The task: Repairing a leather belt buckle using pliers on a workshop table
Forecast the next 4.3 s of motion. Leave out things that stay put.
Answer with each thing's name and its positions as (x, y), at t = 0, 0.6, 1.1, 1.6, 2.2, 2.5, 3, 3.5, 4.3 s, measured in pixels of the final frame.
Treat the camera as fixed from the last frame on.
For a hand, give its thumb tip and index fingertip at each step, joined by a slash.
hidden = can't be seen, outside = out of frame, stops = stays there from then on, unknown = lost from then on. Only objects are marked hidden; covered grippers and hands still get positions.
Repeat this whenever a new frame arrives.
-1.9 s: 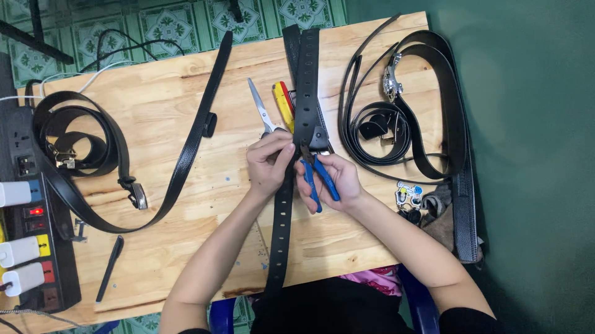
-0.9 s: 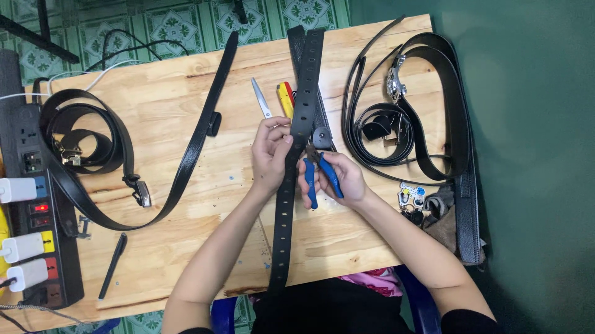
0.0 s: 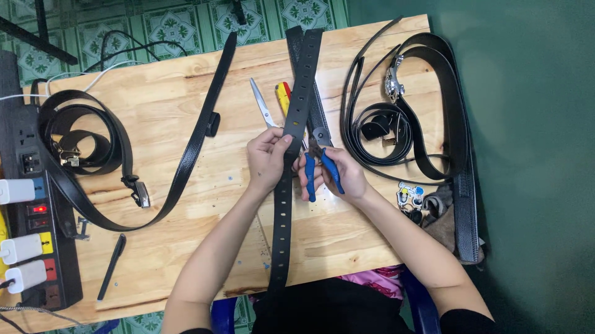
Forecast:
blue-handled pliers: (318, 164) (314, 169) (313, 170) (314, 170) (313, 174) (314, 174) (315, 175) (314, 175) (310, 176)
right hand: (327, 151)/(298, 163) (322, 155)/(294, 165) (321, 156)/(294, 168) (322, 155)/(295, 169) (320, 157)/(291, 173) (322, 155)/(295, 178) (321, 156)/(294, 177) (319, 156)/(297, 175) (320, 156)/(291, 177)

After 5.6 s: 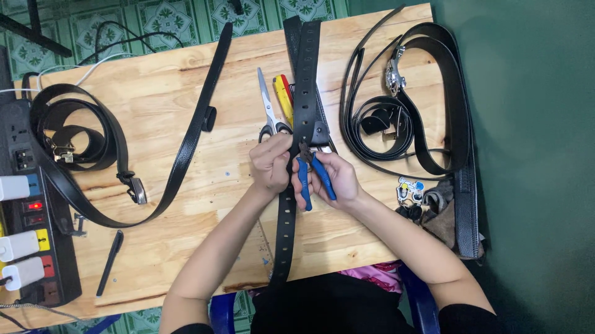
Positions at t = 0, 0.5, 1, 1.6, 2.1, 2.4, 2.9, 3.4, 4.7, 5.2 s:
right hand: (318, 153)/(291, 164) (320, 155)/(296, 170) (318, 154)/(290, 167) (315, 161)/(291, 169) (321, 154)/(301, 170) (318, 158)/(293, 174) (320, 158)/(297, 171) (319, 158)/(298, 170) (317, 161)/(294, 175) (314, 164)/(291, 167)

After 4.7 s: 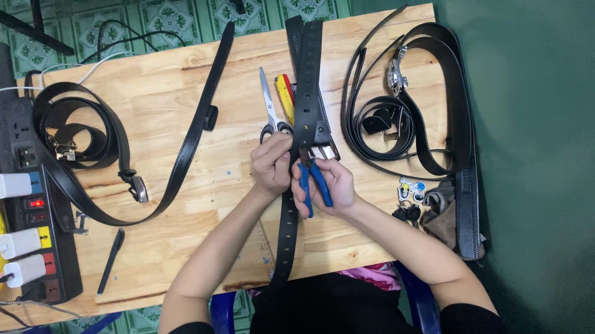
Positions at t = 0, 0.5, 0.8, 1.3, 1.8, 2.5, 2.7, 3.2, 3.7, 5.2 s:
blue-handled pliers: (311, 178) (310, 180) (310, 177) (329, 166) (336, 165) (341, 167) (340, 167) (342, 173) (342, 169) (329, 157)
black leather belt with punched holes: (299, 146) (299, 146) (297, 146) (307, 145) (314, 146) (316, 148) (316, 149) (316, 151) (310, 151) (292, 146)
left hand: (285, 146)/(300, 142) (284, 144)/(301, 143) (286, 142)/(297, 140) (302, 146)/(307, 145) (309, 147)/(311, 148) (309, 145)/(314, 151) (307, 145)/(315, 152) (308, 148)/(313, 157) (302, 147)/(305, 160) (298, 146)/(302, 140)
right hand: (319, 161)/(296, 175) (315, 164)/(293, 167) (313, 165)/(289, 174) (330, 150)/(323, 175) (334, 151)/(331, 176) (336, 155)/(337, 179) (336, 156)/(337, 178) (335, 157)/(337, 181) (339, 155)/(326, 177) (335, 139)/(312, 160)

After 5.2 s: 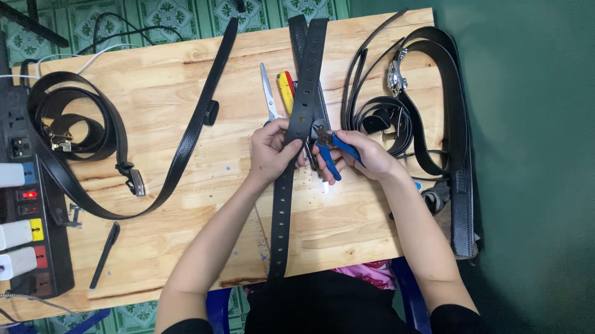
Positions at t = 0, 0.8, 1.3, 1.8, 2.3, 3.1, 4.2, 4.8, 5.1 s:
blue-handled pliers: (331, 150) (329, 158) (341, 129) (349, 124) (337, 138) (336, 150) stops
black leather belt with punched holes: (295, 139) (289, 140) (295, 139) (309, 138) (304, 132) (309, 133) (305, 132) (311, 134) (312, 134)
left hand: (301, 139)/(305, 133) (307, 135)/(298, 130) (311, 138)/(299, 129) (314, 144)/(311, 138) (301, 129)/(311, 120) (302, 130)/(311, 120) (301, 129)/(310, 117) (304, 130)/(315, 123) (305, 131)/(316, 122)
right hand: (338, 133)/(314, 153) (331, 139)/(314, 166) (332, 142)/(319, 124) (335, 142)/(324, 112) (344, 128)/(316, 130) (340, 138)/(317, 146) (338, 134)/(324, 155) (338, 136)/(321, 153) (337, 131)/(326, 158)

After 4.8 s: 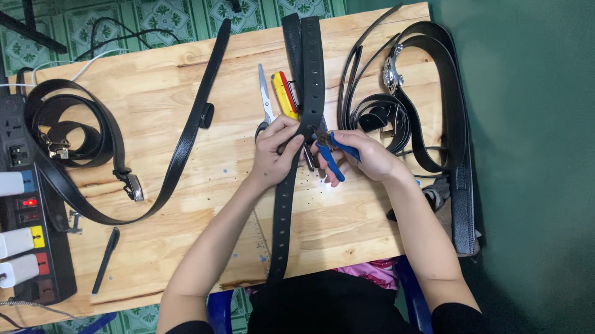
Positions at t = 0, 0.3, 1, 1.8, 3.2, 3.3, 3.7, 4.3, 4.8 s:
blue-handled pliers: (333, 150) (334, 150) (335, 149) (330, 154) (333, 169) (331, 167) (332, 169) (349, 145) (332, 134)
left hand: (299, 132)/(309, 124) (300, 132)/(310, 123) (298, 133)/(308, 126) (296, 137)/(306, 129) (292, 133)/(304, 129) (295, 134)/(304, 129) (289, 137)/(300, 130) stops
right hand: (333, 136)/(316, 154) (331, 132)/(321, 159) (333, 134)/(326, 158) (330, 138)/(316, 163) (330, 154)/(328, 178) (326, 151)/(321, 179) (328, 155)/(329, 181) (339, 133)/(355, 161) (333, 121)/(319, 137)

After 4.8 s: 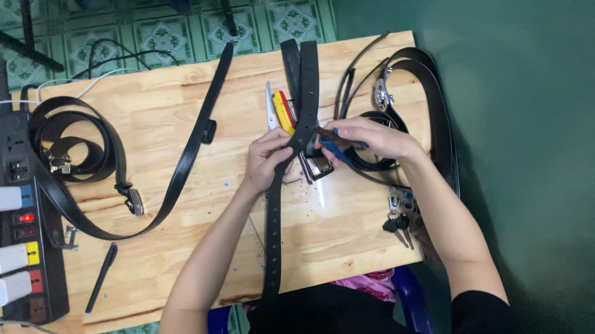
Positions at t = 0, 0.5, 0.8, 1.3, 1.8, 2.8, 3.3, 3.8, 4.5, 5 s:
blue-handled pliers: (335, 144) (324, 146) (328, 148) (332, 154) (334, 151) (335, 154) (342, 156) (336, 154) (333, 158) (329, 150)
right hand: (336, 131)/(323, 147) (323, 135)/(320, 161) (324, 137)/(323, 163) (324, 140)/(327, 166) (329, 136)/(327, 162) (323, 143)/(333, 167) (329, 141)/(340, 166) (331, 139)/(330, 164) (324, 150)/(330, 174) (327, 147)/(341, 160)

